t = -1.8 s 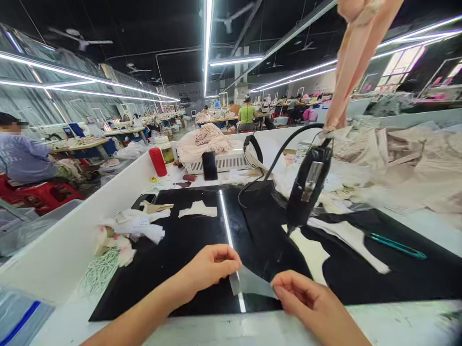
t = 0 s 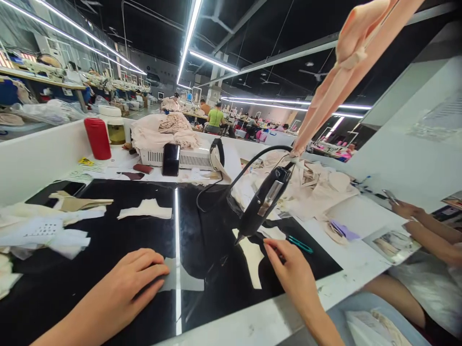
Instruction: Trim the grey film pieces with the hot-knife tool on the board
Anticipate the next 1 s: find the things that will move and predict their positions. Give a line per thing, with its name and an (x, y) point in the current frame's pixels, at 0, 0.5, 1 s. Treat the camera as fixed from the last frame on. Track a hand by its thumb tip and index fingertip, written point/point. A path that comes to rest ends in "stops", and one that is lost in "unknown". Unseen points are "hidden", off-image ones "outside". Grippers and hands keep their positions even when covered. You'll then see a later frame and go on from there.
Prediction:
grey translucent film piece: (273, 233) (261, 229) (263, 229)
right hand: (266, 246)/(264, 245) (265, 231)/(264, 233) (268, 225)/(268, 230)

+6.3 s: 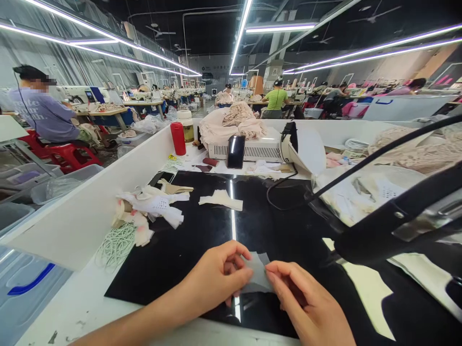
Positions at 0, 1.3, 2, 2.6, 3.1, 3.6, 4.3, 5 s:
grey translucent film piece: (261, 264) (248, 266) (250, 256) (251, 256) (257, 269) (265, 289) stops
grey translucent film piece: (256, 273) (248, 267) (250, 256) (251, 256) (257, 269) (265, 289) stops
black hot-knife tool: (408, 219) (408, 219) (408, 219) (408, 219) (408, 219) (410, 212) (322, 201) (325, 200)
left hand: (252, 273)/(248, 263) (239, 266)/(236, 268) (262, 280)/(258, 273) (263, 280)/(258, 271) (262, 282)/(258, 271) (266, 302)/(257, 287) stops
right hand: (273, 274)/(267, 275) (263, 269)/(261, 267) (262, 269)/(258, 267) (262, 269)/(258, 267) (274, 274)/(267, 262) (401, 217)/(389, 186) (294, 220)/(308, 204) (294, 215)/(306, 203)

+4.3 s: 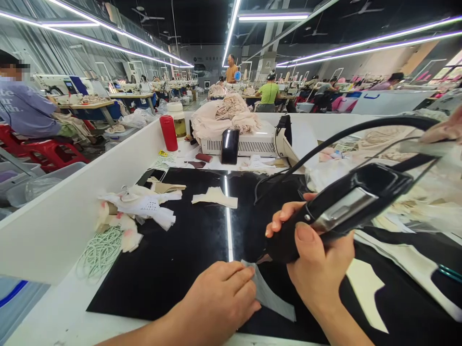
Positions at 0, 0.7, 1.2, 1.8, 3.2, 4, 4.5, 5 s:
grey translucent film piece: (262, 289) (261, 289) (262, 289) (263, 291) (254, 281) (257, 283) (260, 286) (248, 284)
grey translucent film piece: (262, 289) (261, 289) (262, 289) (263, 291) (254, 281) (257, 283) (260, 286) (248, 284)
black hot-knife tool: (338, 210) (342, 208) (330, 209) (342, 207) (452, 273) outside (453, 286) hidden
left hand: (263, 303)/(253, 289) (261, 302)/(250, 290) (262, 301)/(253, 288) (266, 312)/(256, 288) outside/(284, 309) outside/(284, 315) outside/(284, 318) (226, 300)/(229, 274)
right hand: (293, 221)/(306, 203) (293, 216)/(304, 202) (288, 217)/(298, 200) (292, 217)/(303, 200) (367, 278)/(373, 246) (393, 292)/(386, 254) (374, 293)/(379, 256) unknown

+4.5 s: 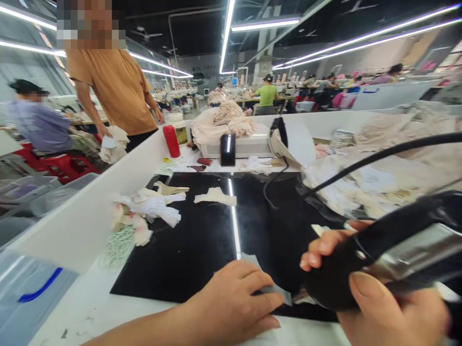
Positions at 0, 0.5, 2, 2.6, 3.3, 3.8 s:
grey translucent film piece: (258, 273) (247, 271) (241, 282) (241, 282) (232, 283) (244, 274)
grey translucent film piece: (258, 273) (247, 271) (241, 282) (241, 282) (232, 283) (244, 274)
black hot-knife tool: (401, 250) hidden (276, 220) (271, 219) (269, 228) (293, 221)
left hand: (284, 328)/(281, 300) (228, 286)/(230, 263) (219, 293)/(222, 284) (218, 297)/(223, 285) (209, 291)/(214, 279) (217, 287)/(222, 281)

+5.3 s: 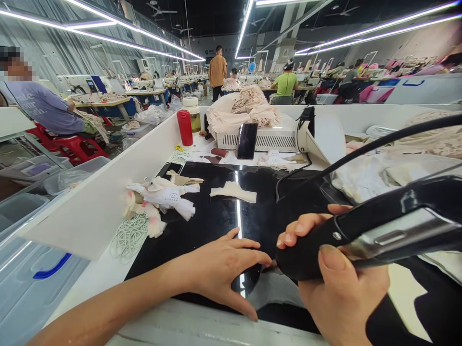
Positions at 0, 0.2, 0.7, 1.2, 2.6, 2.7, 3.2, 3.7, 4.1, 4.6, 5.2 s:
grey translucent film piece: (278, 288) (278, 289) (274, 292) (264, 289) (266, 267) (267, 271) (268, 273) (265, 266) (263, 260) (266, 264) (263, 258)
grey translucent film piece: (278, 288) (278, 289) (274, 292) (264, 289) (266, 267) (267, 271) (268, 273) (265, 266) (263, 260) (266, 264) (263, 258)
black hot-knife tool: (383, 228) (379, 228) (389, 246) (385, 265) (396, 218) (389, 216) (398, 220) (412, 226) (421, 230) (416, 227) (422, 234)
left hand: (258, 320)/(275, 268) (260, 327)/(276, 269) (262, 329)/(276, 266) (259, 324)/(278, 269) (282, 294)/(274, 252) (284, 303)/(274, 254) (282, 309)/(274, 253) (279, 302)/(273, 247) (277, 296)/(271, 242) (281, 299)/(274, 244) (276, 290)/(269, 242)
right hand: (317, 238)/(330, 215) (316, 238)/(328, 217) (318, 251)/(327, 223) (315, 266)/(323, 236) (332, 223)/(348, 203) (325, 223)/(343, 203) (326, 226)/(346, 206) (334, 231)/(348, 210) (345, 238)/(355, 212) (336, 232)/(348, 210) (345, 240)/(352, 216)

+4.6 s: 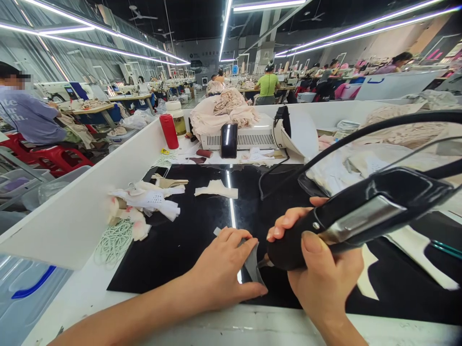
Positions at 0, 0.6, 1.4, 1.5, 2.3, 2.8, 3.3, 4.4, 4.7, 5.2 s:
grey translucent film piece: (250, 262) (248, 256) (262, 258) (263, 259) (262, 258) (276, 253) (269, 257) (265, 260) (265, 255) (266, 255)
grey translucent film piece: (250, 262) (248, 256) (262, 258) (263, 259) (262, 258) (276, 253) (269, 257) (265, 260) (265, 255) (266, 255)
black hot-knife tool: (359, 216) (361, 222) (387, 202) (376, 204) (364, 215) (386, 208) (381, 212) (371, 212) (378, 214) (382, 214)
left hand: (265, 296)/(258, 242) (260, 287)/(253, 241) (251, 264)/(257, 261) (254, 270)/(260, 263) (254, 275)/(261, 264) (259, 274)/(274, 266) (253, 283)/(266, 269) (255, 289)/(269, 267) (254, 287)/(269, 262) (253, 288)/(268, 263)
right hand: (297, 227)/(310, 205) (304, 234)/(312, 210) (326, 210)/(345, 194) (318, 212)/(333, 195) (303, 225)/(317, 205) (333, 214)/(347, 205) (321, 217)/(337, 200) (311, 224)/(324, 201) (314, 225)/(326, 203) (314, 224)/(328, 204)

